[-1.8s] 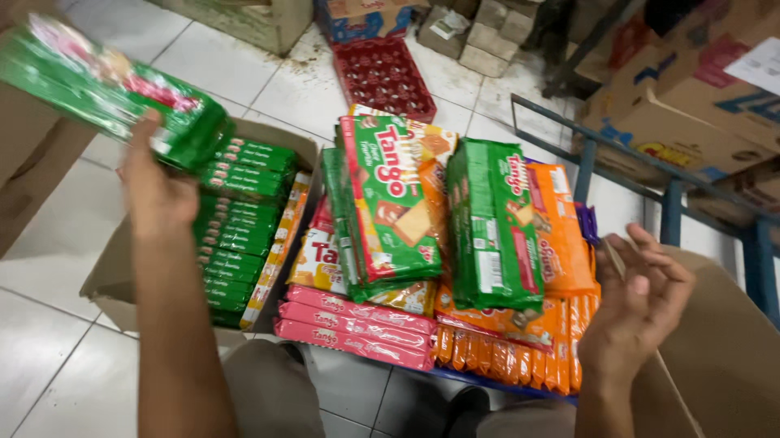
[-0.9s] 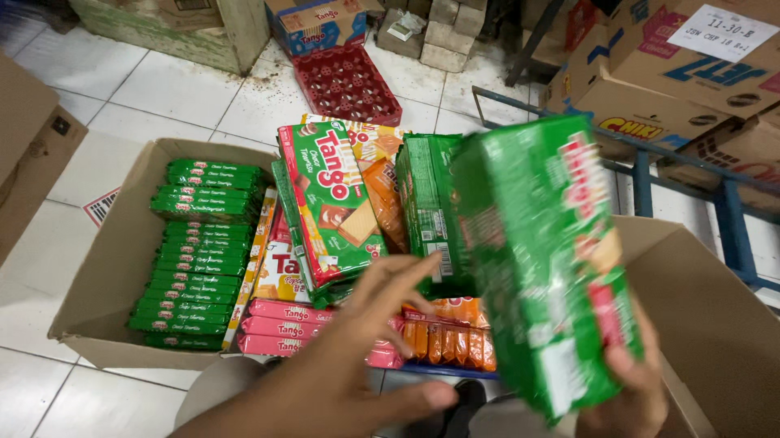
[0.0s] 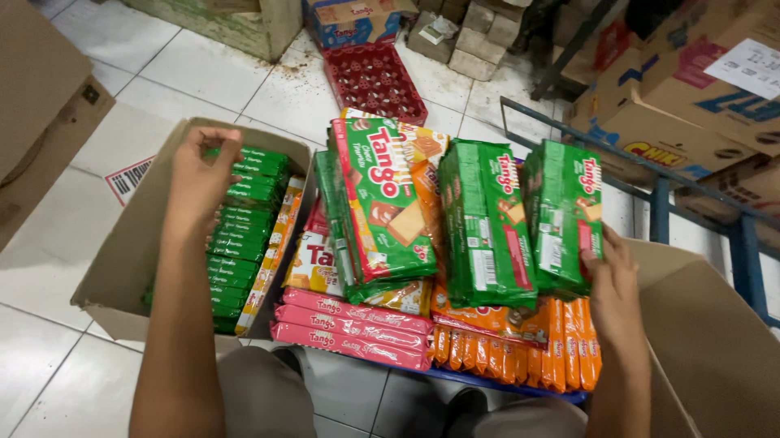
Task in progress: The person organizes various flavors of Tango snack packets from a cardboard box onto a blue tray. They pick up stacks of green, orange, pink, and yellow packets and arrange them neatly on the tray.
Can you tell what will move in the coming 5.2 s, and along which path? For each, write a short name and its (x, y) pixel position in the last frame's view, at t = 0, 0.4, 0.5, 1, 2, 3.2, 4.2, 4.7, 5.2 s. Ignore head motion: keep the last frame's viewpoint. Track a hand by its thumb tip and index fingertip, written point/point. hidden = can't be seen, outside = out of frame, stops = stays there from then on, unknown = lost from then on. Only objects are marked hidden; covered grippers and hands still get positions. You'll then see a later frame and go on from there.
green Tango wafer stack: (253, 187) (253, 187) (253, 187) (221, 202) (114, 169) (725, 311) (593, 227) (602, 227) (602, 227)
left hand: (241, 143)/(236, 146) (259, 219)/(256, 181) (253, 219)/(262, 180) (256, 233)/(265, 196) (190, 180)/(173, 179) outside/(677, 371) unknown
right hand: (589, 260)/(583, 235) (665, 262)/(648, 236) (656, 267)/(669, 244) (628, 303)/(694, 284) outside/(778, 332) (720, 340)/(697, 311) (600, 238)/(582, 233) (637, 248)/(603, 255) (673, 256)/(654, 237)

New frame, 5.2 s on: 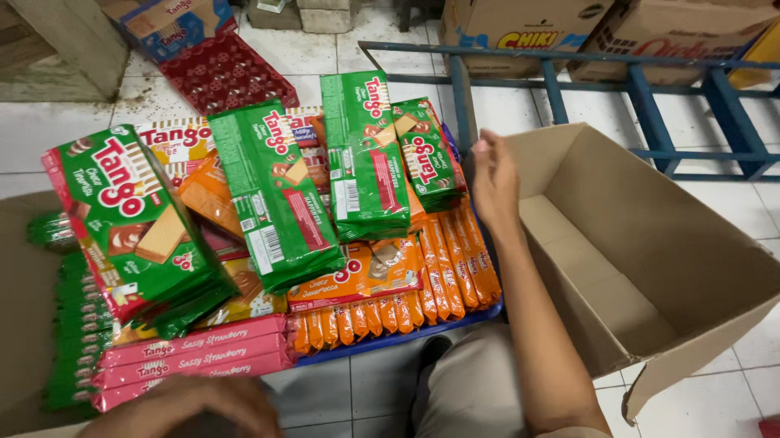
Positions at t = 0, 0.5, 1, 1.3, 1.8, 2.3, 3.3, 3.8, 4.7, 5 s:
green Tango wafer stack: (364, 152) (364, 152) (369, 153) (371, 155) (397, 162) (494, 211) (424, 388) (447, 402) (460, 283) (448, 278)
left hand: outside (318, 307)/(283, 258) (288, 293)/(294, 263) (290, 294)/(293, 262) (307, 303)/(295, 262) (354, 373)/(331, 346) (409, 416)/(434, 359) (448, 416)/(442, 437) (392, 369)/(398, 305) (389, 370)/(394, 307)
right hand: (484, 151)/(482, 136) (386, 219)/(420, 165) (409, 205)/(420, 163) (431, 191)/(429, 159) (457, 189)/(456, 181) (547, 267)/(583, 217) (512, 349)/(466, 329) (478, 358)/(442, 362) (469, 268)/(479, 259) (461, 262)/(463, 258)

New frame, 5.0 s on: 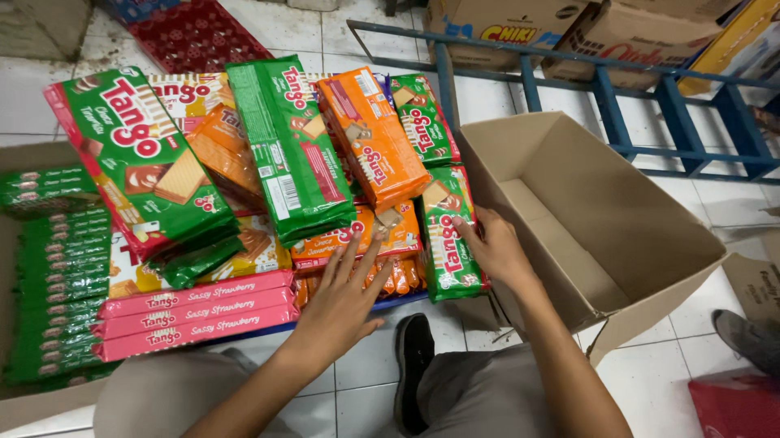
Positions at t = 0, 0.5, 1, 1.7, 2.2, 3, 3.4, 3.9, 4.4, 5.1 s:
green Tango wafer stack: (451, 234) (453, 230) (424, 239) stops
green Tango wafer stack: (290, 148) (290, 148) (290, 148) (290, 148) (293, 148) (421, 267) (379, 339) (376, 325) (354, 294) (345, 281)
left hand: (385, 329)/(393, 268) (384, 331)/(394, 267) (396, 337)/(393, 315) (224, 236)/(149, 190) (225, 256)/(142, 197) (339, 356)/(302, 266) (369, 400)/(342, 324) (247, 321)/(272, 286) (234, 335)/(260, 291) (244, 339)/(255, 293)
right hand: (456, 227)/(455, 225) (455, 262)/(460, 215) (462, 250)/(480, 207) (310, 262)/(346, 194) (314, 214)/(325, 159) (533, 232)/(494, 231) (421, 390)/(401, 295) (425, 361)/(386, 287) (380, 333)/(336, 269) (365, 316)/(325, 272)

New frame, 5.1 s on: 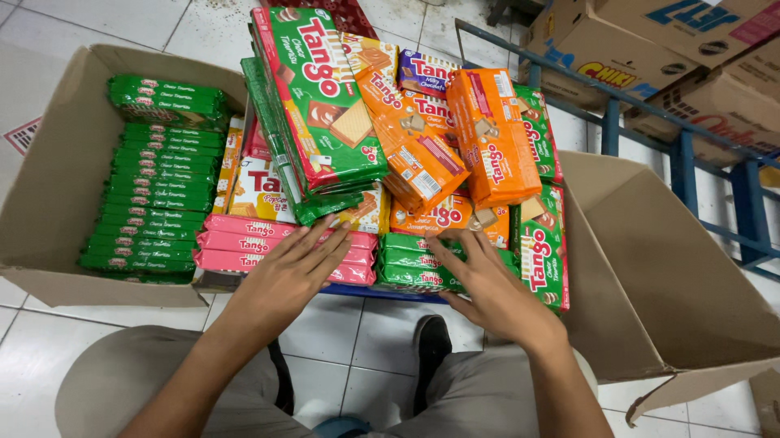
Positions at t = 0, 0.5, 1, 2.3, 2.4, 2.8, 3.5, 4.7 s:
green Tango wafer stack: (541, 247) (541, 247) (541, 247) (575, 255) (576, 253) (616, 232) stops
green Tango wafer stack: (439, 263) (440, 266) (464, 272) (482, 276) stops
orange Tango wafer stack: (492, 136) (492, 136) (492, 136) (492, 136) (492, 136) (492, 136) (497, 131) (519, 226)
left hand: (325, 288)/(353, 249) (391, 310)/(410, 267) (409, 302)/(440, 257) (415, 297)/(444, 247) (417, 299)/(446, 246) (447, 313)/(456, 252) (450, 322)/(454, 259) (444, 277)/(430, 230)
right hand: (447, 301)/(422, 249) (443, 298)/(425, 247) (498, 287)/(523, 217) (539, 281)/(559, 247) (537, 283)/(559, 247) (563, 237)/(591, 205) (485, 203)/(529, 152) (579, 283)/(565, 218)

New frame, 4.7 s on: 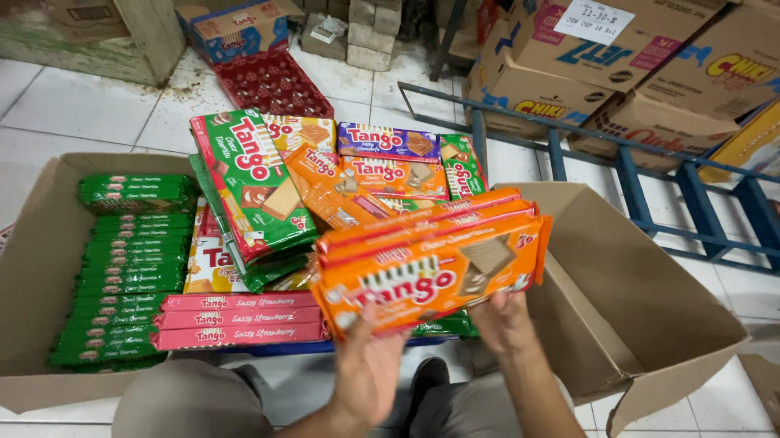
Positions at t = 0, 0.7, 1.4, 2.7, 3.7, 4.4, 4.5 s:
orange Tango wafer stack: (429, 262) (516, 203) (476, 161) (464, 158) stops
orange Tango wafer stack: (335, 190) (335, 190) (335, 190) (338, 198) (452, 247) (435, 238) (465, 232)
left hand: (373, 317)/(362, 276) (482, 394)/(467, 329) (471, 373)/(466, 358) (440, 343)/(432, 331) (405, 299)/(375, 239) (439, 323)/(430, 289) (467, 355)/(453, 309)
right hand: (494, 304)/(481, 247) (545, 216)/(527, 205) (484, 151)/(486, 164) (345, 272)/(348, 195) (532, 241)/(497, 242) (469, 256)/(454, 243) (503, 249)/(495, 221)

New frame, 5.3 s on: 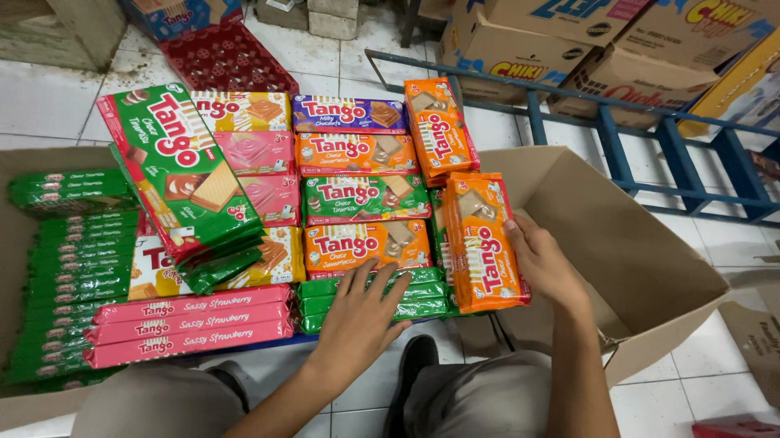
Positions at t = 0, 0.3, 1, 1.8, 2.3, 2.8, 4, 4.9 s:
orange Tango wafer stack: (484, 241) (477, 242) (438, 245) stops
green Tango wafer stack: (180, 170) (180, 170) (180, 170) (169, 169) (184, 205) (279, 97) (344, 94) (300, 94)
green Tango wafer stack: (219, 265) (219, 265) (219, 265) (219, 265) (219, 265) (219, 265) (192, 208) (202, 205)
left hand: (412, 330)/(410, 283) (411, 331)/(409, 282) (108, 237)/(47, 214) (120, 222)/(129, 198) (107, 235)/(123, 200) (173, 219)/(130, 189) (194, 222)/(137, 197) (108, 213)/(166, 203)
right hand: (505, 232)/(496, 239) (496, 234)/(492, 245) (486, 250)/(518, 217) (214, 243)/(225, 164) (294, 277)/(237, 192) (336, 152)/(300, 67) (378, 133)/(354, 71) (186, 294)/(219, 181)

